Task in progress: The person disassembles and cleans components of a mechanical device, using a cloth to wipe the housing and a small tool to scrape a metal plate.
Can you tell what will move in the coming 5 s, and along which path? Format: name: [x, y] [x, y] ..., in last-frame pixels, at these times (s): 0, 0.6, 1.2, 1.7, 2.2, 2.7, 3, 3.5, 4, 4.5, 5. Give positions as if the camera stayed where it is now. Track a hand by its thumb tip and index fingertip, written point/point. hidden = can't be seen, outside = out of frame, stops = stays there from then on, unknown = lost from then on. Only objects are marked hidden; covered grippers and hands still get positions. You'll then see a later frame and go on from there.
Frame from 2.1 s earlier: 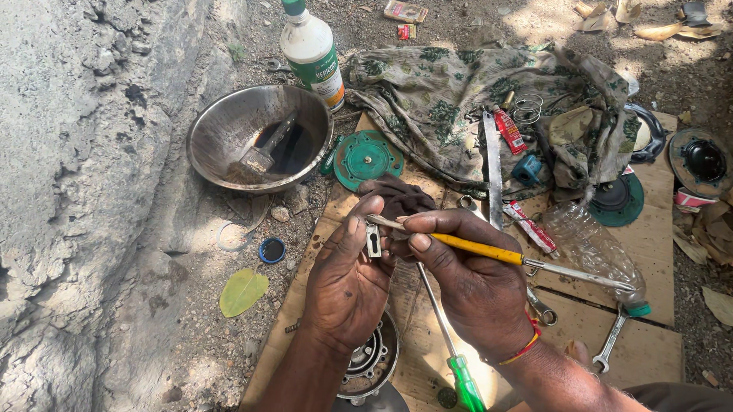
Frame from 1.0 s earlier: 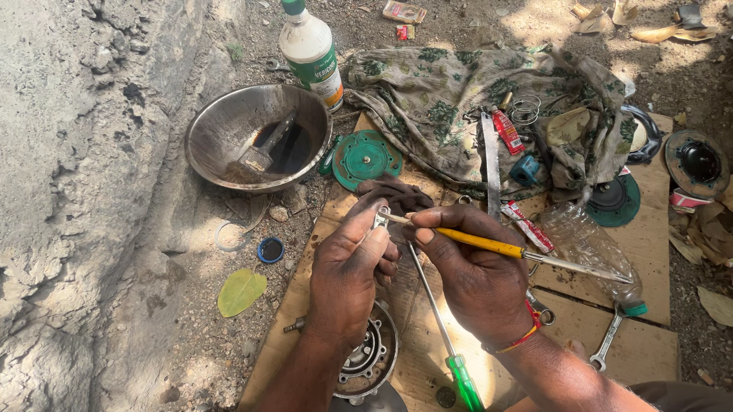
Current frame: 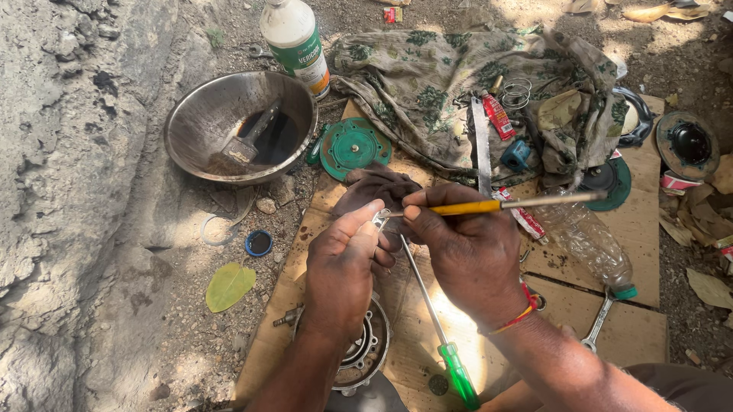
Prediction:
yellow-handled screwdriver: [483, 206] [486, 211] [484, 206] [488, 215] [480, 222] [461, 256] [502, 213] [475, 211] [483, 226] [482, 225] [486, 206]
small slotted metal plate: [380, 219] [372, 213] [375, 217] [365, 219] [368, 216] [369, 218] [357, 211] [369, 218] [354, 207] [365, 216] [365, 225]
left hand: [372, 229]/[384, 204] [364, 225]/[376, 202] [363, 226]/[380, 205] [351, 224]/[371, 201] [357, 225]/[373, 199] [356, 226]/[370, 203] [345, 222]/[361, 199] [357, 229]/[373, 205] [344, 215]/[356, 194] [352, 222]/[369, 201] [349, 228]/[377, 211]
right hand: [417, 214]/[415, 207] [411, 209]/[406, 205] [412, 215]/[406, 206] [413, 219]/[404, 206] [402, 222]/[399, 207] [388, 236]/[388, 219] [427, 203]/[424, 187] [403, 219]/[397, 208] [410, 217]/[404, 203] [407, 222]/[401, 209] [411, 222]/[404, 213]

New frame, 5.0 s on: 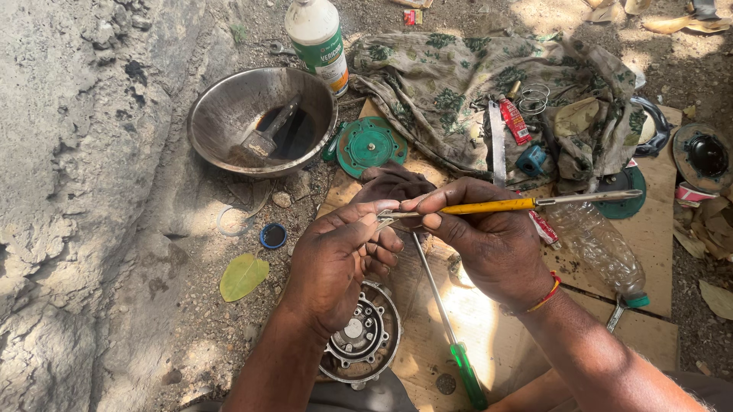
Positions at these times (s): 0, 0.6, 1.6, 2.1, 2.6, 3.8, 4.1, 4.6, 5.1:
yellow-handled screwdriver: [506, 205] [518, 202] [506, 200] [509, 201] [515, 193] [509, 210] [513, 193] [520, 186] [525, 200]
left hand: [369, 222]/[396, 208] [366, 217]/[391, 200] [368, 216]/[382, 196] [371, 214]/[386, 197] [372, 215]/[389, 196] [372, 214]/[387, 196] [372, 218]/[387, 202] [374, 214]/[389, 197] [373, 217]/[390, 196]
right hand: [430, 219]/[424, 210] [445, 207]/[439, 200] [434, 206]/[431, 196] [436, 202]/[436, 189] [441, 197]/[437, 187] [432, 213]/[429, 202] [439, 203]/[435, 196] [452, 195]/[449, 187] [443, 204]/[440, 199]

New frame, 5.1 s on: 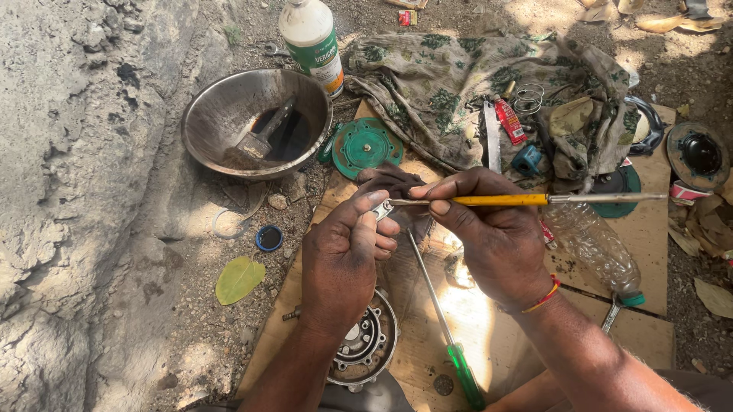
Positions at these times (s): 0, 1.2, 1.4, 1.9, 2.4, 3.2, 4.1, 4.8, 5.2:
yellow-handled screwdriver: [521, 199] [546, 167] [547, 181] [515, 172] [545, 186] [551, 194] [531, 185] [538, 179] [529, 174]
small slotted metal plate: [383, 209] [392, 215] [393, 215] [401, 220] [390, 213] [386, 214] [395, 221] stops
left hand: [369, 217]/[386, 196] [378, 219]/[396, 202] [377, 223]/[396, 199] [383, 226]/[404, 207] [376, 217]/[388, 195] [372, 216]/[388, 199] [384, 222]/[400, 208] [377, 220]/[396, 202] [376, 222]/[397, 206]
right hand: [439, 204]/[435, 198] [471, 189]/[470, 179] [454, 198]/[459, 190] [468, 201]/[459, 192] [447, 205]/[452, 194] [450, 202]/[454, 195] [440, 207]/[443, 199] [452, 192]/[458, 182] [446, 195]/[449, 187]

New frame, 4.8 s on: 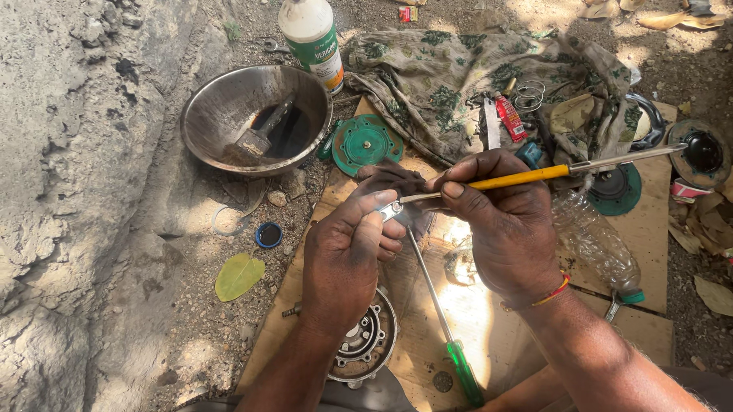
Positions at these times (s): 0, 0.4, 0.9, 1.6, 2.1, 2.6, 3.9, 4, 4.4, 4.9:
yellow-handled screwdriver: [538, 175] [533, 170] [426, 215] [379, 271] stops
small slotted metal plate: [389, 211] [391, 216] [357, 206] [357, 203] [370, 196] [355, 187] [420, 213] [424, 214] [430, 214] [434, 215]
left hand: [376, 216]/[395, 198] [375, 218]/[396, 202] [352, 213]/[358, 186] [351, 207]/[358, 190] [359, 198]/[368, 193] [346, 194]/[356, 172] [410, 223]/[410, 203] [416, 226]/[414, 209] [418, 230]/[418, 217] [423, 240]/[420, 224]
right hand: [452, 188]/[458, 178] [446, 191]/[449, 182] [422, 236]/[426, 225] [509, 193]/[523, 192] [416, 154]/[420, 152] [390, 151]/[400, 147] [445, 210]/[443, 199] [449, 209]/[444, 199] [447, 212]/[442, 200] [448, 218]/[441, 206]

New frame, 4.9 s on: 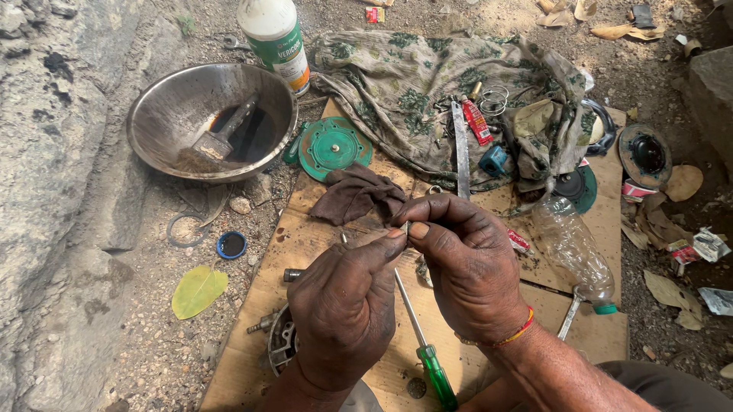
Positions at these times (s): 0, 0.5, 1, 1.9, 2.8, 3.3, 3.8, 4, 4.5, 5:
small slotted metal plate: [405, 229] [394, 225] [388, 233] [388, 233] [391, 228] [378, 240] [376, 232] [378, 232] [383, 231] [371, 238]
left hand: [395, 255]/[392, 239] [390, 245]/[389, 226] [382, 245]/[381, 233] [380, 246]/[375, 228] [388, 245]/[390, 229] [368, 246]/[371, 234] [361, 235]/[361, 226] [369, 243]/[371, 232] [375, 241]/[377, 235] [365, 247]/[365, 237]
right hand: [420, 231]/[413, 217] [405, 224]/[398, 211] [400, 238]/[403, 223] [401, 235]/[397, 220] [401, 233]/[402, 219] [390, 253]/[397, 234] [379, 256]/[387, 239] [382, 255]/[391, 239] [379, 251]/[395, 242] [373, 259]/[385, 247]

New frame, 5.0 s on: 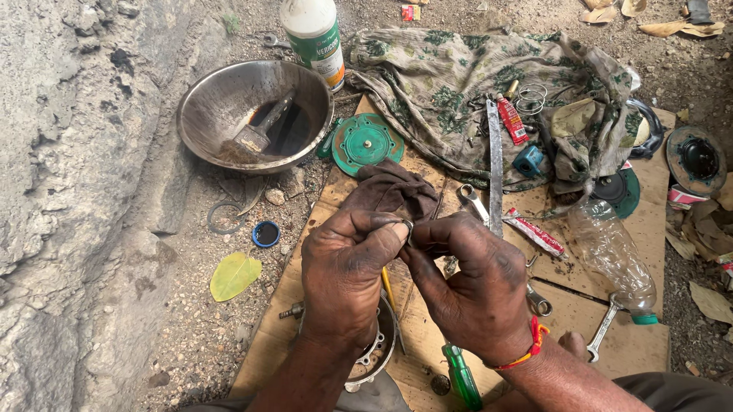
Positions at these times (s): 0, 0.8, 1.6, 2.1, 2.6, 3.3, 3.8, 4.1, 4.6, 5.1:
small slotted metal plate: [409, 230] [416, 231] [408, 232] [412, 226] [407, 229] [397, 224] [392, 222] [402, 225] [408, 227] [401, 215]
dark brown rag: [392, 190] [392, 190] [392, 190] [392, 190] [392, 190] [392, 190] [392, 190] [403, 202] [404, 214] [409, 220]
left hand: [403, 238]/[403, 228] [406, 238]/[408, 224] [396, 221]/[399, 230] [393, 219]/[408, 220] [392, 214]/[403, 222] [384, 215]/[385, 233] [394, 227]/[397, 213] [399, 226]/[404, 217] [405, 226]/[408, 225] [397, 218]/[406, 217]
right hand: [409, 251]/[422, 239] [412, 246]/[427, 236] [420, 244]/[417, 231] [422, 238]/[418, 229] [420, 239]/[415, 231] [400, 242]/[402, 241] [449, 229]/[451, 221] [435, 231]/[435, 210] [411, 223]/[407, 212] [412, 216]/[405, 199]

